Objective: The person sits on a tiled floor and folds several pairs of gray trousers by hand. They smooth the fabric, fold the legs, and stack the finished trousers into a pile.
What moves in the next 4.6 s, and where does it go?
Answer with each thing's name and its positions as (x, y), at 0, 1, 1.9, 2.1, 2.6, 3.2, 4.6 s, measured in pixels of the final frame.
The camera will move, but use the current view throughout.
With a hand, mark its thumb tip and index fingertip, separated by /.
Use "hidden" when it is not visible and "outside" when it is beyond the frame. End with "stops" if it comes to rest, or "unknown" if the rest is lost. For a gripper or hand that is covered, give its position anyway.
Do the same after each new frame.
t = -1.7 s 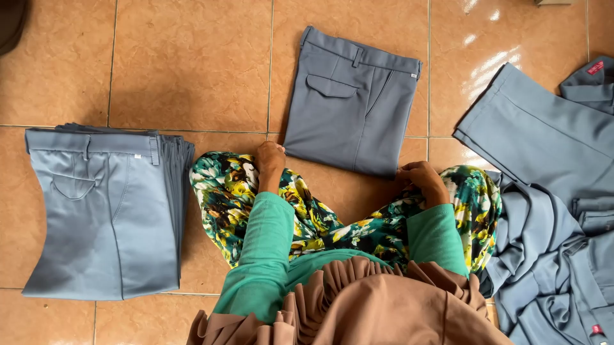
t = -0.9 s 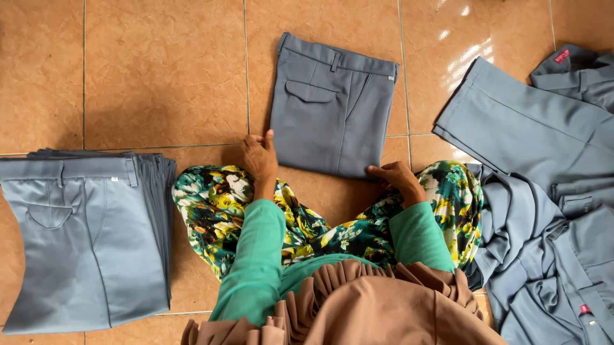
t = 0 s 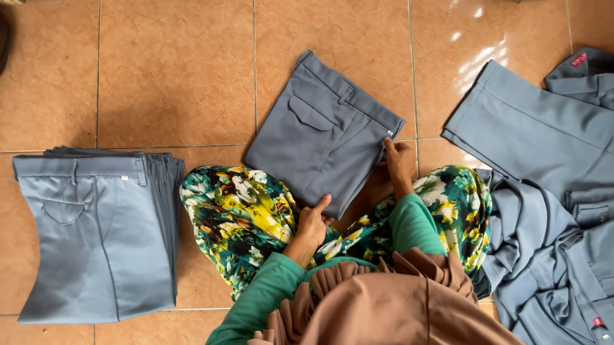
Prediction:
gray trousers: (324, 134) (288, 142) (79, 258) (87, 250) (102, 249) (74, 260) (90, 249)
left hand: (331, 194)/(324, 198) (249, 185)/(251, 176) (110, 315)/(80, 316) (60, 338)/(87, 307) (87, 321)/(80, 328) (76, 276)/(46, 283) (196, 154)/(175, 141)
right hand: (383, 138)/(386, 147) (365, 75)/(374, 67) (123, 185)/(126, 158) (121, 190)/(122, 160) (131, 199)/(125, 178) (133, 194)/(113, 177) (206, 151)/(195, 129)

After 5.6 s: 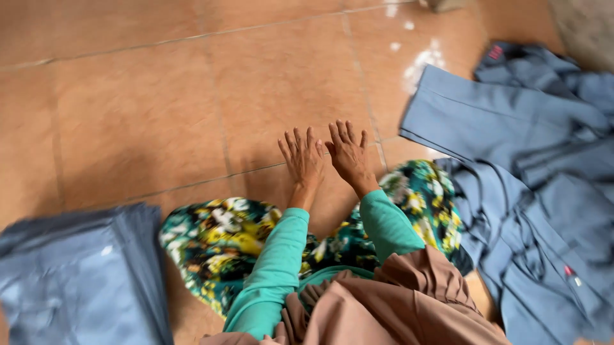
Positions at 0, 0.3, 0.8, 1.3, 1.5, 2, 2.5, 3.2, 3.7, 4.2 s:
gray trousers: (571, 235) (571, 235) (571, 235) (574, 227) (575, 227) (534, 186) (523, 182) (519, 184) (482, 169) (397, 137)
left hand: (319, 142)/(309, 129) (442, 144)/(440, 127) (508, 233)/(513, 219) (490, 216)/(490, 208) (490, 213)/(492, 206) (464, 176)/(460, 172) (435, 148)/(436, 149) (433, 143)/(413, 138) (341, 128)/(322, 127) (239, 144)/(221, 147)
right hand: (326, 144)/(331, 125) (441, 148)/(456, 133) (523, 224)/(554, 216) (522, 213)/(527, 208) (523, 203)/(531, 203) (535, 117)/(559, 98) (491, 156)/(497, 152) (452, 182)/(467, 159) (396, 145)/(380, 135) (305, 159)/(288, 142)

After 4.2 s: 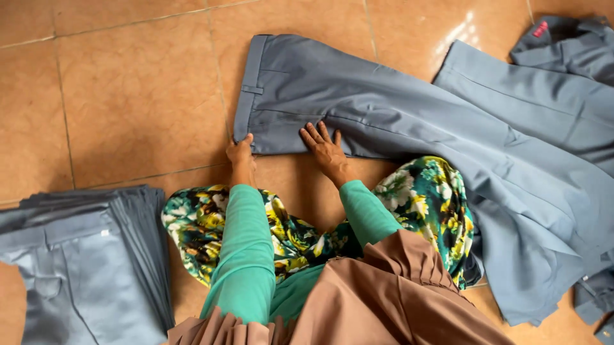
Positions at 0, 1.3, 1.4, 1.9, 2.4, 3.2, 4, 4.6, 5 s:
gray trousers: (422, 129) (309, 123) (308, 123) (298, 120) (271, 128) (261, 124) (247, 79) (238, 127) (237, 130)
left hand: (251, 129)/(233, 131) (194, 157)/(206, 170) (227, 152)/(238, 166) (243, 143)/(260, 150) (248, 155)/(255, 154) (258, 142)/(274, 140) (185, 77)/(204, 70) (214, 170)/(202, 165) (270, 169)/(258, 150)
right hand: (318, 149)/(302, 131) (304, 171)/(293, 155) (301, 165)/(291, 152) (335, 159)/(330, 152) (348, 163)/(339, 159) (330, 173)/(326, 173) (381, 64)/(365, 67) (367, 131)/(385, 116) (349, 97)/(354, 95)

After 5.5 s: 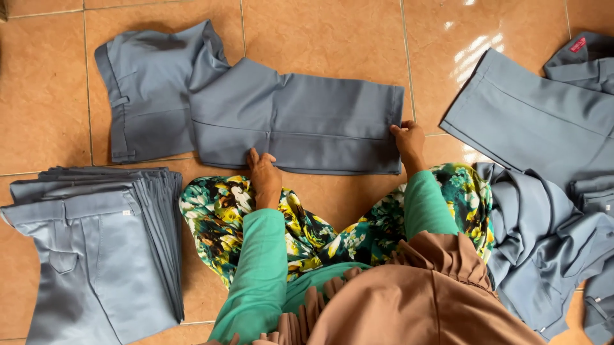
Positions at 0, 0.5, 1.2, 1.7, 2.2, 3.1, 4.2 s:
gray trousers: (259, 117) (261, 114) (264, 116) (270, 113) (328, 115) (280, 118) (273, 117)
left hand: (272, 167)/(271, 160) (270, 156)/(272, 156) (282, 167)/(281, 157) (291, 147)/(283, 131) (385, 151)/(385, 130) (296, 136)/(290, 134) (299, 146)/(287, 127)
right hand: (390, 125)/(397, 122) (400, 121)/(406, 121) (397, 126)/(419, 121) (400, 119)/(410, 113) (505, 98)/(513, 76) (322, 127)/(332, 106) (391, 143)/(414, 128)

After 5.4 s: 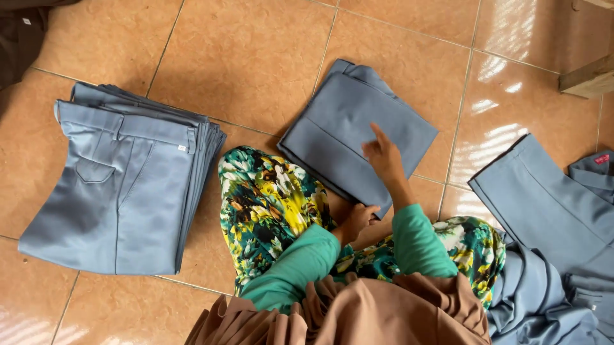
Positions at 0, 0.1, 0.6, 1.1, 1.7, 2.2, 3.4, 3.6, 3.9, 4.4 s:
gray trousers: (357, 134) (356, 134) (360, 131) (377, 136) (336, 118) (371, 126) (373, 124) (372, 124) (373, 123) (374, 120)
left hand: (382, 207)/(373, 209) (375, 192)/(365, 198) (299, 141)/(275, 131) (331, 157)/(320, 157) (367, 107)/(361, 91) (334, 145)/(323, 129) (342, 129)/(346, 113) (341, 134)/(343, 120) (342, 132)/(344, 115) (349, 116)/(346, 95)
right hand: (364, 144)/(372, 125) (369, 167)/(377, 149) (350, 207)/(368, 174) (378, 205)/(399, 172) (380, 189)/(379, 176) (401, 180)/(415, 169) (365, 116)/(363, 104) (347, 110)/(348, 94) (340, 104)/(347, 100) (363, 94)/(361, 85)

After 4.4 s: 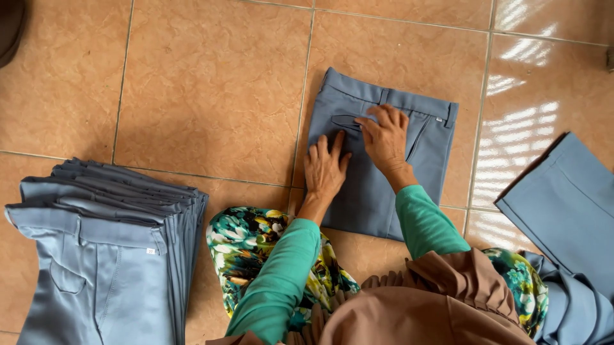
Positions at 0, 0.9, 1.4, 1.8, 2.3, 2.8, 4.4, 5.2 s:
gray trousers: (379, 158) (382, 161) (372, 155) (392, 153) (383, 154) (383, 161) (131, 301) (87, 323)
left hand: (349, 154)/(341, 131) (365, 146)/(364, 129) (448, 112)/(449, 100) (462, 106)/(464, 102) (459, 108)/(461, 103) (419, 242)/(401, 248) outside/(150, 324) outside
right hand: (362, 127)/(358, 119) (437, 165)/(439, 155) (421, 220)/(429, 205) (427, 217)/(438, 228) (430, 220)/(429, 223) (420, 233)/(421, 227) unknown

